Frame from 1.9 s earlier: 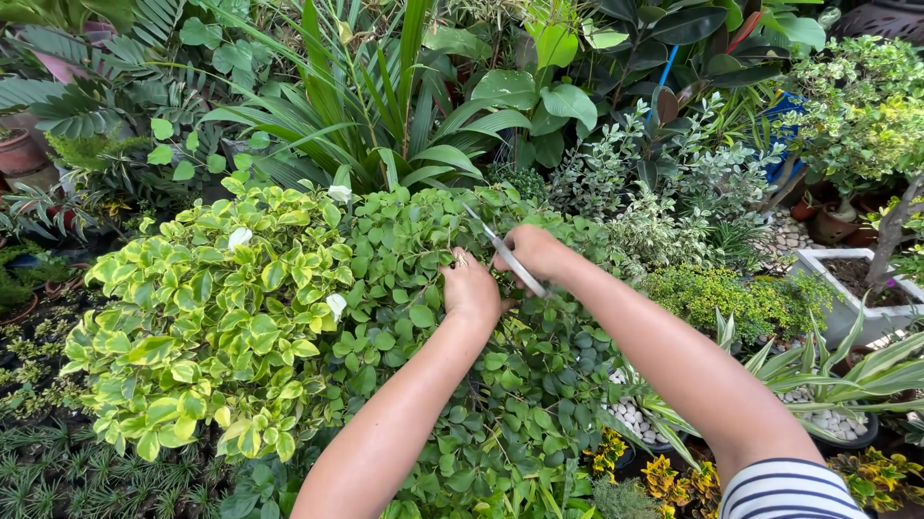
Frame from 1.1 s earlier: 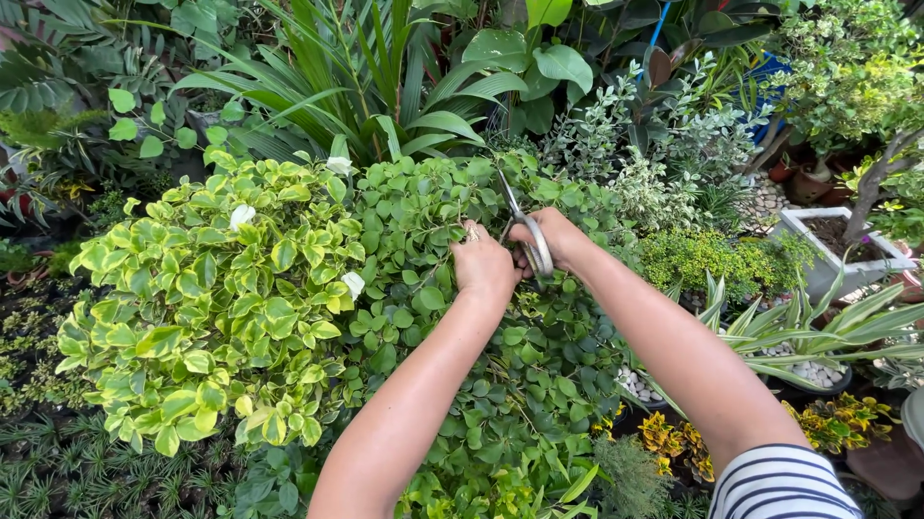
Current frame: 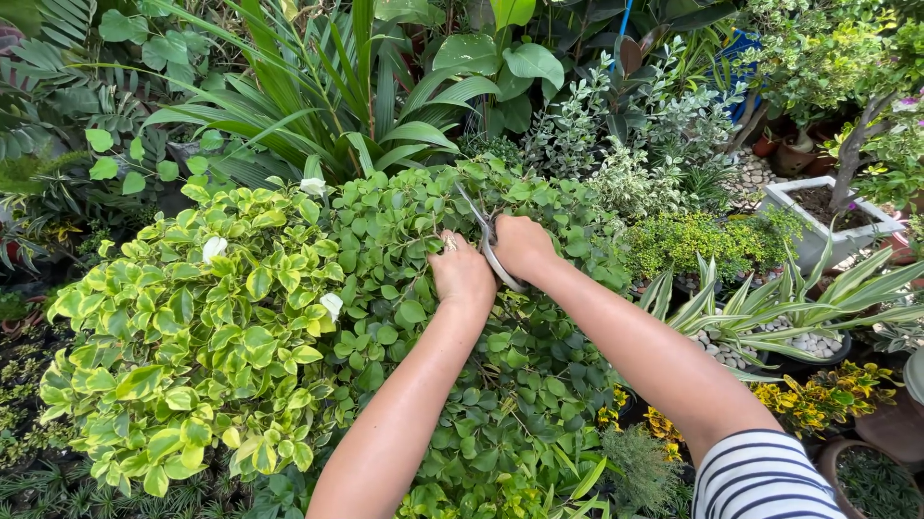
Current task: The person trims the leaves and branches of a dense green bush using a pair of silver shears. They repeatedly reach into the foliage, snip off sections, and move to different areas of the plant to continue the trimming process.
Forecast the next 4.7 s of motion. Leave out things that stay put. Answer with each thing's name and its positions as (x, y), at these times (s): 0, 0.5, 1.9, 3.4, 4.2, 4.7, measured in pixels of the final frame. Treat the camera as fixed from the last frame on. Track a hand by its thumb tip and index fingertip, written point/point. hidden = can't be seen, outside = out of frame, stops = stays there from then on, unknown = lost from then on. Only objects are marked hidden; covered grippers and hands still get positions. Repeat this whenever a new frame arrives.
silver shears: (487, 238) (487, 228) (489, 219) (494, 219) (630, 332) (676, 395)
left hand: (476, 266)/(459, 249) (494, 268)/(454, 254) (488, 269)/(453, 253) (483, 269)/(457, 256) (491, 270)/(459, 241) (518, 268)/(508, 262)
right hand: (490, 242)/(504, 240) (480, 239)/(495, 237) (469, 214)/(476, 223) (472, 204)/(475, 220) (608, 341)/(611, 342) (664, 402)/(650, 407)

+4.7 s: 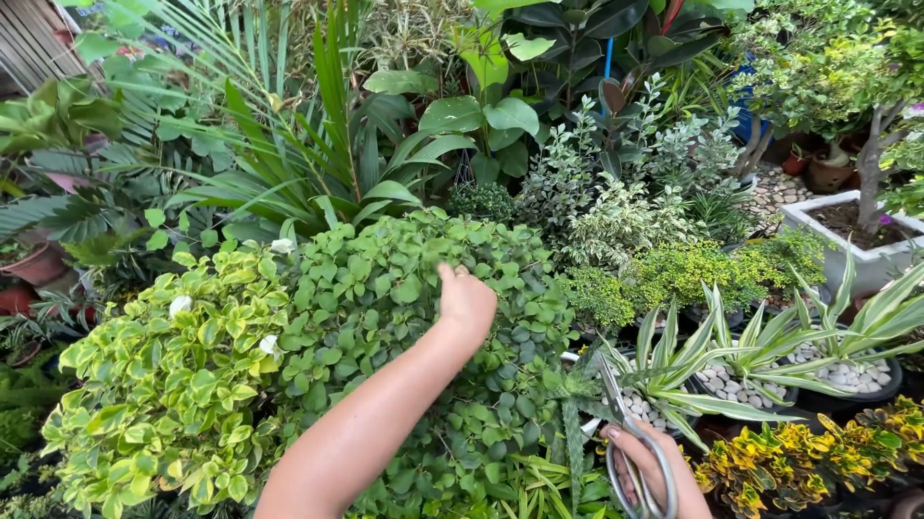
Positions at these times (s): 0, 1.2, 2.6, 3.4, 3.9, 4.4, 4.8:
silver shears: (627, 425) (606, 411) (550, 298) (544, 296) (539, 293) (532, 309) (543, 291)
left hand: (474, 304)/(469, 299) (444, 305)/(429, 262) (494, 258)/(493, 255) (494, 254)/(492, 252) (491, 251)/(489, 251) (487, 247)/(487, 244) (482, 250)/(486, 246)
right hand: (612, 432)/(604, 437) (595, 428)/(593, 422) (557, 314)/(560, 293) (540, 310)/(546, 294) (539, 311)/(550, 291) (547, 322)/(539, 298) (560, 307)/(559, 291)

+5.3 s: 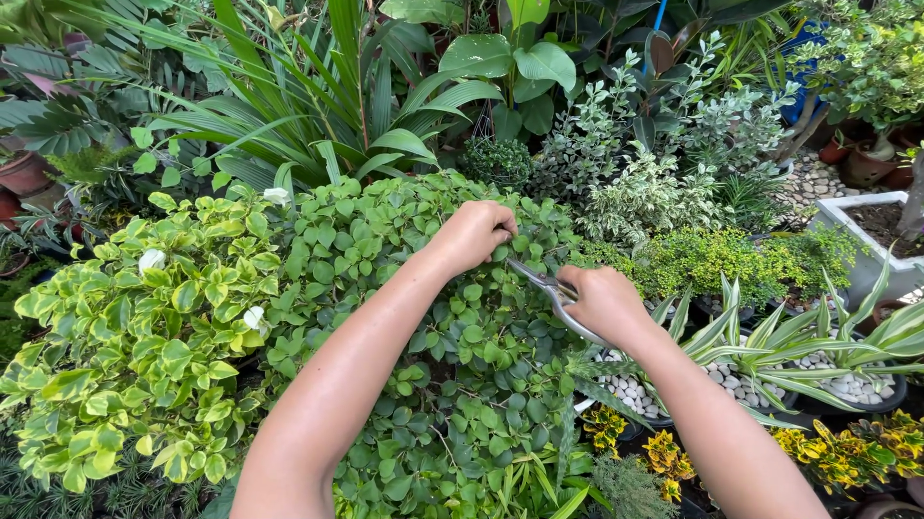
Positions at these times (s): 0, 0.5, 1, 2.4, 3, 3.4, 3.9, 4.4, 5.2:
silver shears: (556, 294) (578, 378) (553, 410) (445, 361) (584, 397) (654, 406) (647, 386) (681, 428) (683, 423)
left hand: (508, 237)/(512, 234) (270, 386)/(271, 368) (342, 451)/(342, 447) (454, 247)/(464, 243) (544, 262)/(550, 262) (502, 286)/(503, 273) (500, 303)/(502, 300) (533, 323)/(540, 315) (563, 407)/(563, 397)
right hand: (562, 302)/(559, 283) (556, 398)/(561, 374) (531, 434)/(534, 412) (456, 381)/(462, 342) (591, 430)/(605, 377) (660, 440)/(675, 392) (653, 421)/(669, 377) (695, 458)/(699, 410) (701, 459)/(699, 411)

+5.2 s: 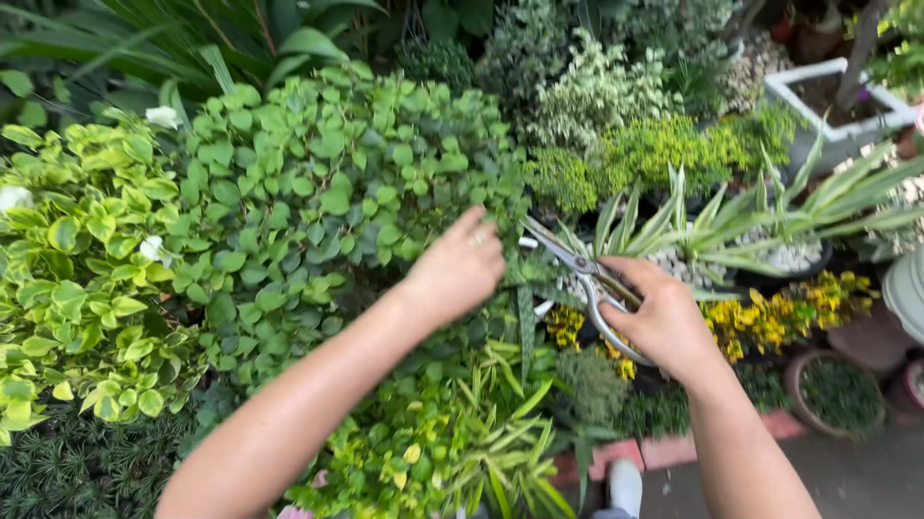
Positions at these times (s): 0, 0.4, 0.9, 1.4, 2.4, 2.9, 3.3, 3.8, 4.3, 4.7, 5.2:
silver shears: (589, 274) (659, 269) (674, 235) (643, 219) (541, 88) (510, 96) (528, 87) (646, 217) (643, 251) (628, 278) (636, 206)
withered yellow-orange leaf: hidden hidden hidden hidden hidden hidden (475, 54) (581, 178) (573, 184) hidden hidden
left hand: (480, 275)/(481, 266) (490, 196)/(488, 190) (450, 141)/(427, 111) (451, 159)/(445, 155) (453, 181)/(441, 156) (468, 181)/(461, 152) (465, 183)/(457, 159) (590, 173)/(578, 142) (564, 187)/(571, 165) (498, 78)/(490, 51) (450, 78)/(460, 71)
right hand: (603, 304)/(604, 260) (677, 289)/(669, 252) (700, 258)/(685, 222) (663, 239)/(648, 206) (549, 105)/(546, 71) (507, 98)/(502, 86) (528, 90)/(527, 80) (659, 243)/(655, 212) (650, 280)/(648, 243) (636, 298)/(633, 266) (650, 230)/(644, 198)

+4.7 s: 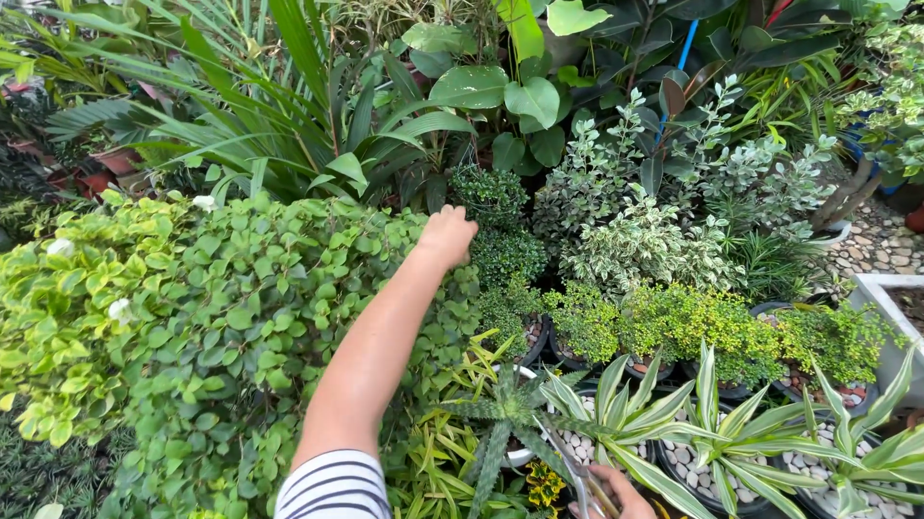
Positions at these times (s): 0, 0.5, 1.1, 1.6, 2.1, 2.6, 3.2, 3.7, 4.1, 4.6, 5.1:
silver shears: (577, 479) (571, 410) (507, 306) (495, 288) (470, 345) (508, 324) (526, 373) (472, 338) (475, 348) (501, 382) (476, 366)
left hand: (468, 249)/(467, 226) (428, 240)/(440, 235) (447, 241)/(455, 231) (443, 268)/(447, 262) (396, 278)/(410, 265) (459, 286)/(461, 283) (435, 386)/(447, 349) (435, 389)/(446, 357) stops
right hand: (578, 507)/(589, 466) (576, 443)/(583, 403) (515, 333)/(522, 297) (504, 311)/(508, 277) (481, 369)/(483, 336) (516, 345)/(520, 313) (535, 395)/(539, 365) (475, 346)/(483, 325) (477, 356)/(485, 337) (486, 392)/(503, 382) (476, 378)/(486, 362)

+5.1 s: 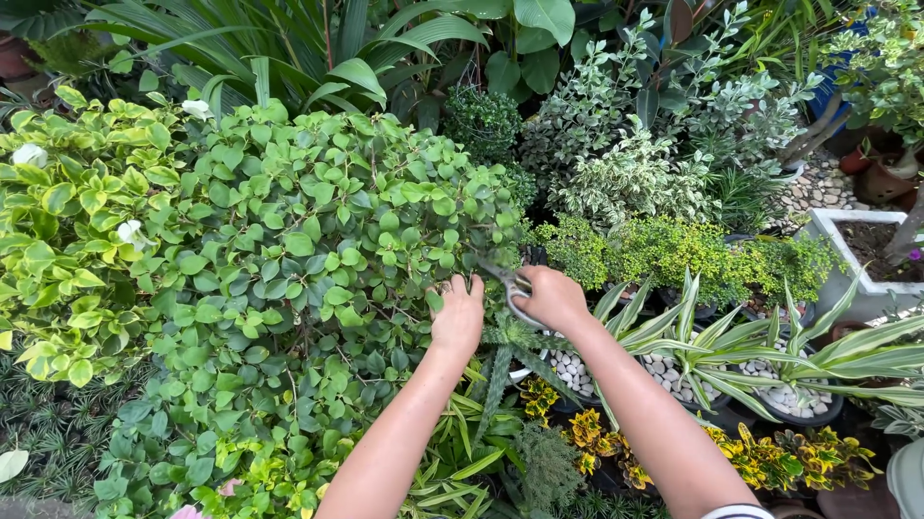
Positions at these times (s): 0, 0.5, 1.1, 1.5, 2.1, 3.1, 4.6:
silver shears: (514, 284) (526, 266) (526, 251) (521, 243) (528, 258) (542, 308) (517, 343)
left hand: (466, 309)/(471, 276) (466, 307)/(470, 265) (465, 304)/(472, 270) (467, 302)/(474, 268) (469, 304)/(475, 268) (453, 305)/(452, 291) (460, 302)/(458, 298)
right hand: (516, 295)/(522, 280) (534, 287)/(536, 263) (538, 260)/(536, 245) (536, 253)/(531, 242) (540, 262)/(538, 247) (535, 319)/(534, 308) (504, 363)/(528, 333)

